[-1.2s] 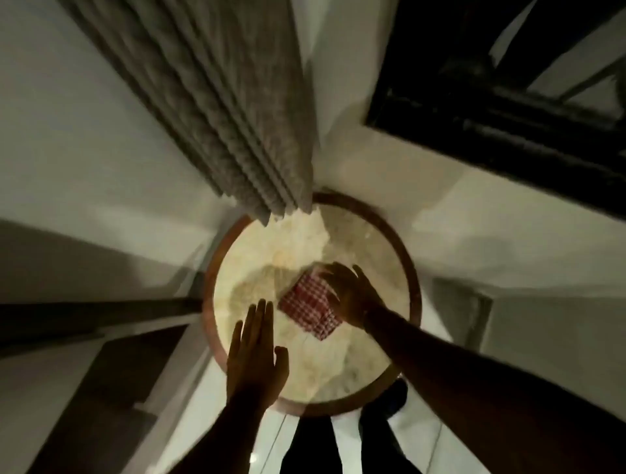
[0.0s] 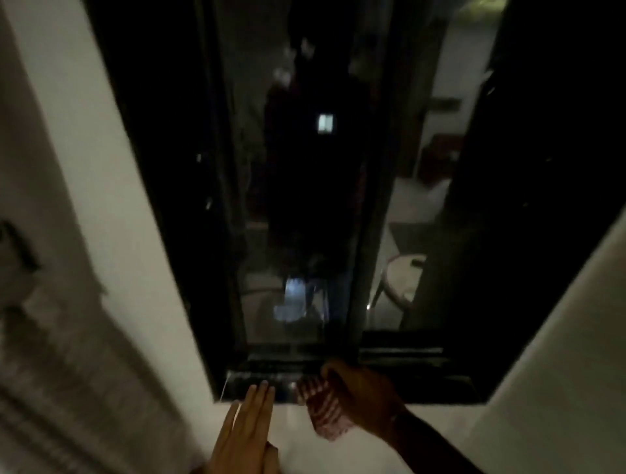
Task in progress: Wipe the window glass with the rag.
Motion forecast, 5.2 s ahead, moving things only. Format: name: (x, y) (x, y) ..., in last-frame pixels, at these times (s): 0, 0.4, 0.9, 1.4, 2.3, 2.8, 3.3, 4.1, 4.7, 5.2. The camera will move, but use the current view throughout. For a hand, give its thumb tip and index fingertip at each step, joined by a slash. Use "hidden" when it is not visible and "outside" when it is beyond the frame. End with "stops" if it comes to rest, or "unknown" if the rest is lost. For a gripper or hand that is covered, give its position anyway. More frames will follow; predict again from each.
red and white checkered rag: (327, 407) (443, 145) (485, 93) outside outside outside (513, 119) (436, 165) outside (314, 209)
left hand: (266, 459)/(277, 397) (383, 215)/(386, 150) (434, 45)/outside (431, 52)/outside (433, 53)/outside (432, 57)/outside (432, 62)/outside (446, 45)/outside outside (132, 14)/outside
right hand: (330, 378)/(322, 375) (464, 115)/(458, 96) (479, 92)/(478, 74) outside outside outside (476, 134)/(497, 87) (402, 182)/(403, 156) outside (307, 227)/(283, 197)

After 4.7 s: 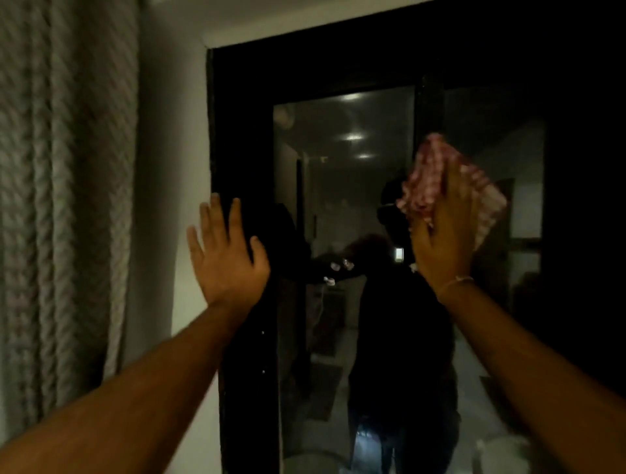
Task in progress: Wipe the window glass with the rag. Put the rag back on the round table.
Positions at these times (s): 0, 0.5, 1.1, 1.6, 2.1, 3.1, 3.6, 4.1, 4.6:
red and white checkered rag: (450, 193) (362, 387) (356, 129) (308, 304) (301, 229) (324, 423) (301, 247) (303, 451) outside
left hand: (251, 238)/(226, 199) (240, 245)/(216, 203) (240, 247)/(217, 206) (239, 247)/(215, 206) (240, 247)/(218, 207) (240, 245)/(219, 207) (238, 242)/(215, 208) (239, 242)/(217, 208) (208, 394)/(195, 345)
right hand: (418, 205)/(442, 164) (353, 400)/(331, 366) (327, 147)/(322, 111) (298, 323)/(281, 294) (280, 249)/(274, 214) (314, 404)/(301, 375) (271, 282)/(287, 233) (302, 456)/(285, 450) outside

